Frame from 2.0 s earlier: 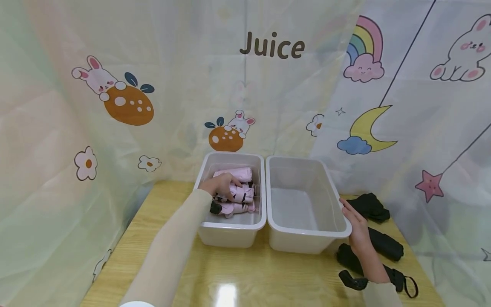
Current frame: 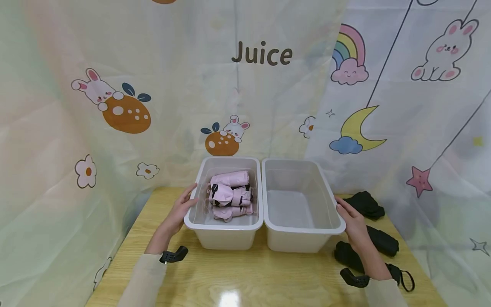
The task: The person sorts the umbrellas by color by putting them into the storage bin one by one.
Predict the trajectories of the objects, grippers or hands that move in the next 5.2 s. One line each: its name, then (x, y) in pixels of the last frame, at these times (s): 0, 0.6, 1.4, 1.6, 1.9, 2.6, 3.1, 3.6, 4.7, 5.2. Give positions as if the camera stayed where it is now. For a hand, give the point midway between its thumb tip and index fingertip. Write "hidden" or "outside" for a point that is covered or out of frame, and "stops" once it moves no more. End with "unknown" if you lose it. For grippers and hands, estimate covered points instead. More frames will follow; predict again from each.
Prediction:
black folded umbrella: (367, 264) (367, 264) (364, 260) (364, 259) (362, 257) (377, 243) (363, 181) (313, 169) (289, 177) (287, 181)
right hand: (340, 203) (348, 200) (355, 260) (355, 260) (350, 256) (367, 236) (351, 180) (304, 168) (281, 177) (283, 182)

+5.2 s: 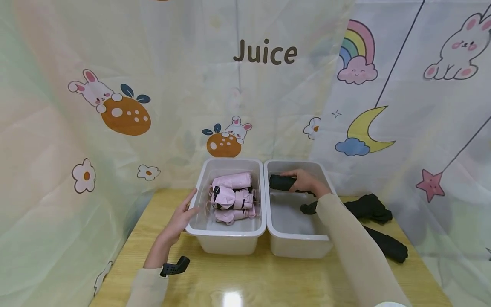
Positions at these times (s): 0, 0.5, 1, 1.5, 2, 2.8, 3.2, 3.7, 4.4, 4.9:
black folded umbrella: (292, 183) (289, 188) (289, 191) (289, 195) stops
right hand: (287, 185) (286, 190) (284, 193) (286, 195) (283, 183) (355, 193) (365, 223) (368, 239) (372, 240) (377, 242)

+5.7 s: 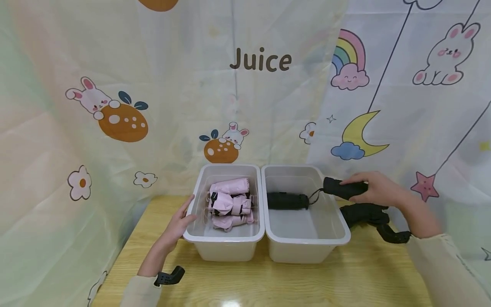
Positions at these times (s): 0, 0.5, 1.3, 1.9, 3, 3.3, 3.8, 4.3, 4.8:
black folded umbrella: (356, 191) (307, 184) (293, 201) (290, 205) (289, 209) (288, 210) (288, 212) stops
right hand: (347, 194) (301, 187) (288, 203) (286, 208) (284, 210) (283, 211) (281, 213) (283, 216) (288, 202)

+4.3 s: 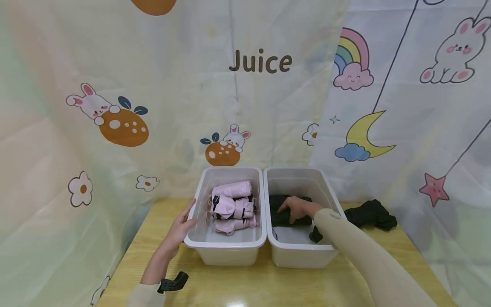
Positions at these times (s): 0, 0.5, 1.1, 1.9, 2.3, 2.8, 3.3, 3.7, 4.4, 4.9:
black folded umbrella: (370, 214) (370, 214) (370, 214) (369, 226) (368, 231) (368, 231) (381, 213) (364, 185) (309, 185) (297, 192)
right hand: (286, 219) (291, 206) (344, 186) unknown

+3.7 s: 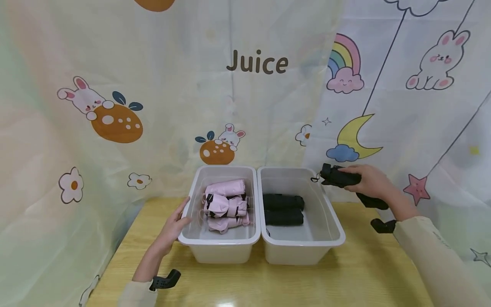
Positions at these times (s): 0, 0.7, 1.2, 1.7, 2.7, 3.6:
black folded umbrella: (354, 183) (302, 184) (291, 191) (290, 194) (288, 203) (288, 205)
right hand: (345, 182) (294, 183) (281, 187) (281, 193) (280, 201) (280, 201)

